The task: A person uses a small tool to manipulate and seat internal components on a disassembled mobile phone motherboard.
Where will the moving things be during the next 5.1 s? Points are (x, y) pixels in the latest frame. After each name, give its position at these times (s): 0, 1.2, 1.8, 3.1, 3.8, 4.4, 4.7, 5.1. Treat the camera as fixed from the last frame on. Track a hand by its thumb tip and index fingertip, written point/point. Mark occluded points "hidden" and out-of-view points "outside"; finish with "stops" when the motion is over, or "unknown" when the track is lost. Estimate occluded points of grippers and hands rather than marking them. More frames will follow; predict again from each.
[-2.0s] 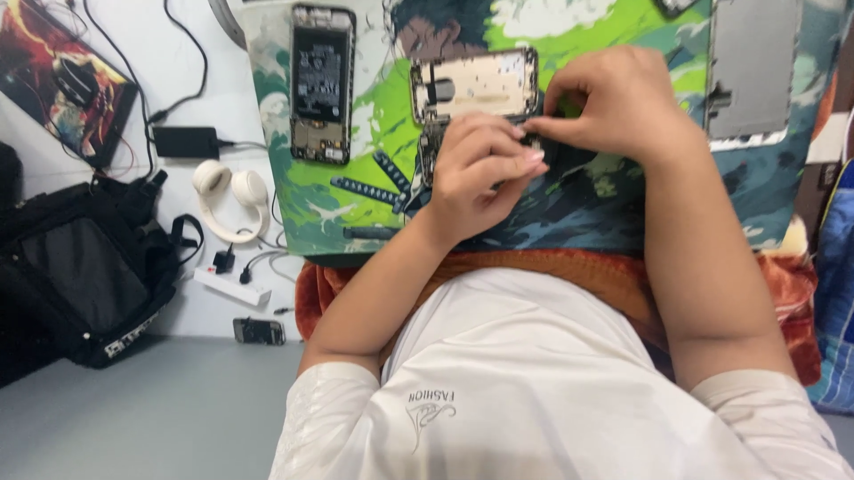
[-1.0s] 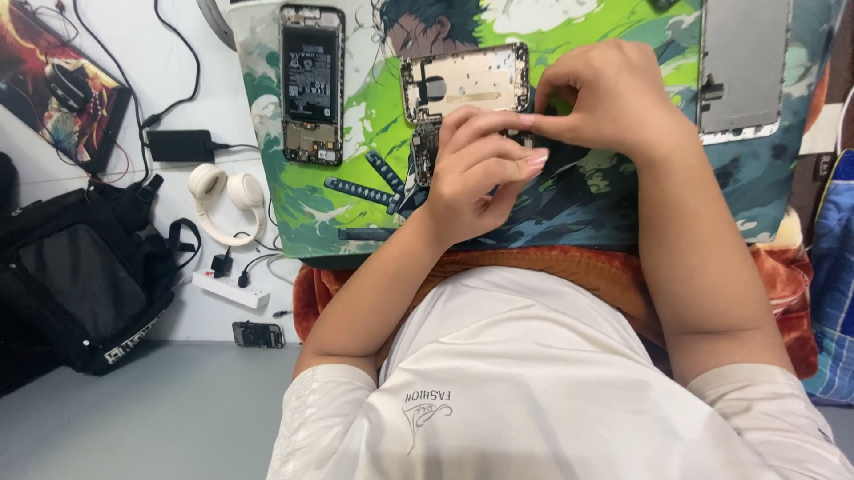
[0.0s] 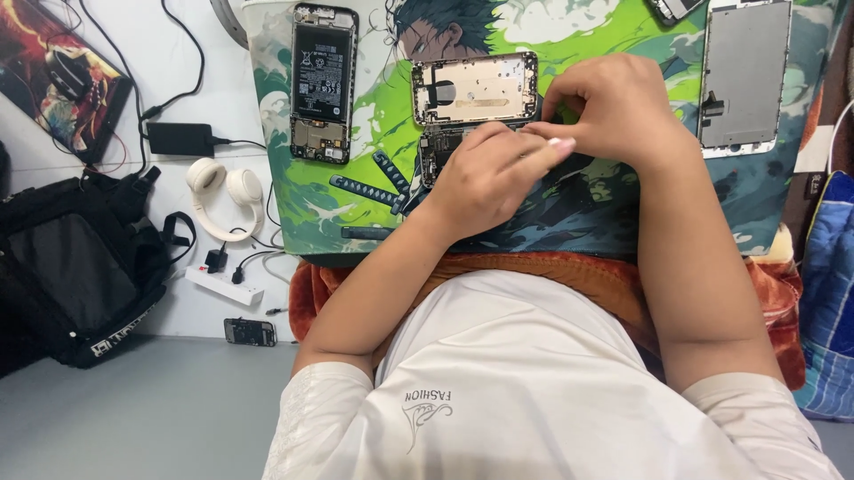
silver precision screwdriver: hidden (482, 75) (469, 70) (491, 88) (482, 83) (439, 67) (449, 78) (521, 153)
left hand: (541, 166)/(560, 147) (498, 96)/(471, 53) (489, 90)/(452, 51) (506, 105)/(482, 69) (501, 104)/(468, 62) (452, 77)/(388, 44) (468, 93)/(413, 52) (531, 171)/(526, 137)
right hand: (541, 122)/(551, 121) (532, 113)/(550, 115) (519, 100)/(527, 88) (516, 102)/(522, 109) (515, 106)/(520, 110) (551, 64)/(565, 82) (543, 87)/(560, 99) (536, 128)/(557, 119)

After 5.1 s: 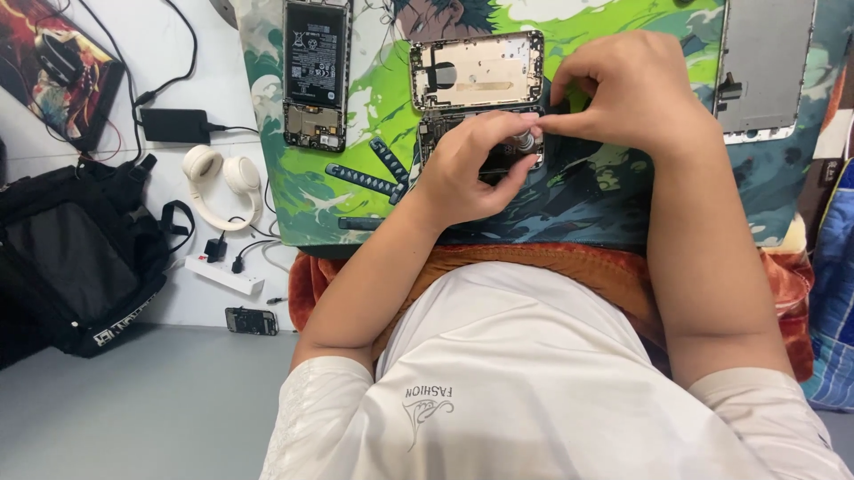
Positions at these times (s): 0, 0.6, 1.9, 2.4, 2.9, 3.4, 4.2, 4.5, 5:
silver precision screwdriver: (524, 140) (530, 148) hidden hidden (403, 48) (430, 39) (437, 42) stops
left hand: (535, 158)/(529, 123) (536, 159)/(545, 134) (558, 175)/(549, 186) (549, 163)/(566, 141) (427, 61)/(373, 22) (454, 53)/(405, 19) (464, 54)/(409, 19) stops
right hand: (540, 113)/(562, 103) (547, 112)/(560, 102) (544, 110)/(559, 104) (548, 113)/(559, 103) (532, 107)/(558, 102) (530, 108)/(559, 101) (489, 74)/(503, 66) (490, 66)/(498, 68) (492, 67)/(497, 70)

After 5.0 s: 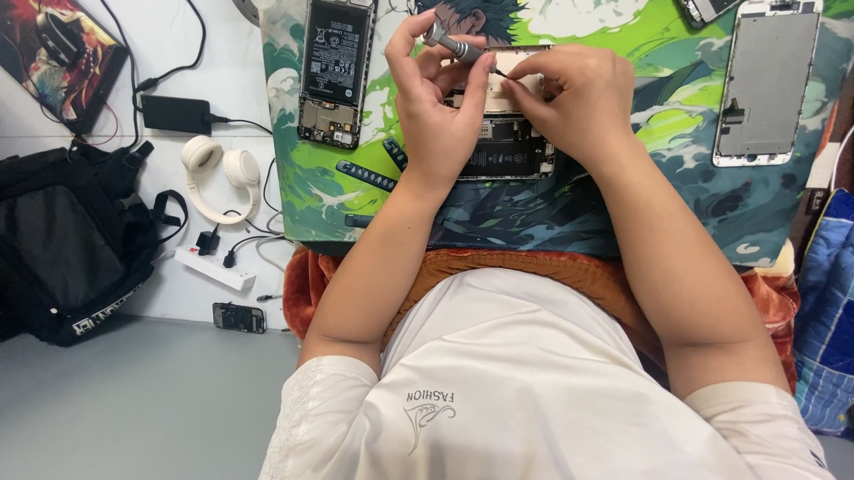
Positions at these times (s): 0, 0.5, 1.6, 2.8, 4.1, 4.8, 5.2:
silver precision screwdriver: (462, 49) (466, 51) (497, 72) (444, 58) (471, 81) (476, 90) (482, 130)
left hand: (488, 63)/(439, 25) (492, 65)/(445, 26) (515, 86)/(494, 45) (460, 68)/(398, 26) (488, 99)/(463, 53) (491, 107)/(474, 66) (508, 119)/(503, 99)
right hand: (507, 77)/(513, 81) (513, 79)/(514, 82) (521, 86)/(516, 94) (544, 119)/(573, 110) stops

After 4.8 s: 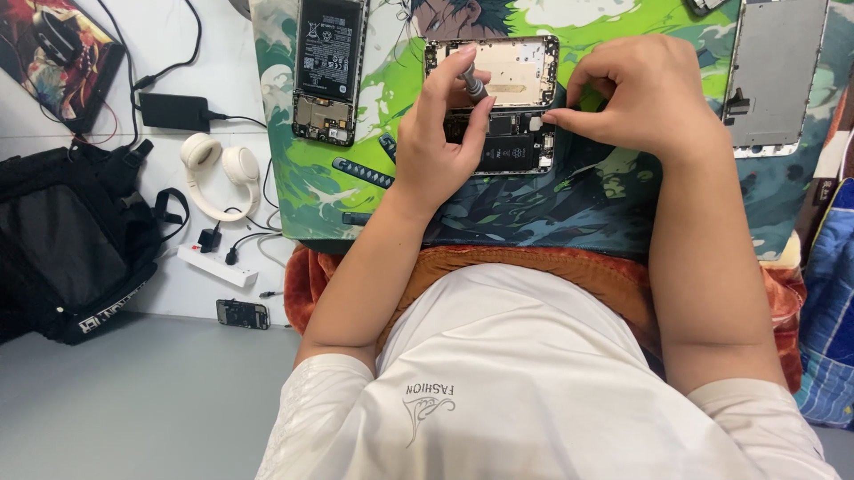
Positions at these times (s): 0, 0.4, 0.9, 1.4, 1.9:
silver precision screwdriver: (472, 84) (479, 125) hidden hidden hidden
left hand: (489, 100)/(470, 59) (506, 113)/(500, 93) (500, 102)/(499, 109) (507, 116)/(500, 110) (501, 105)/(496, 113)

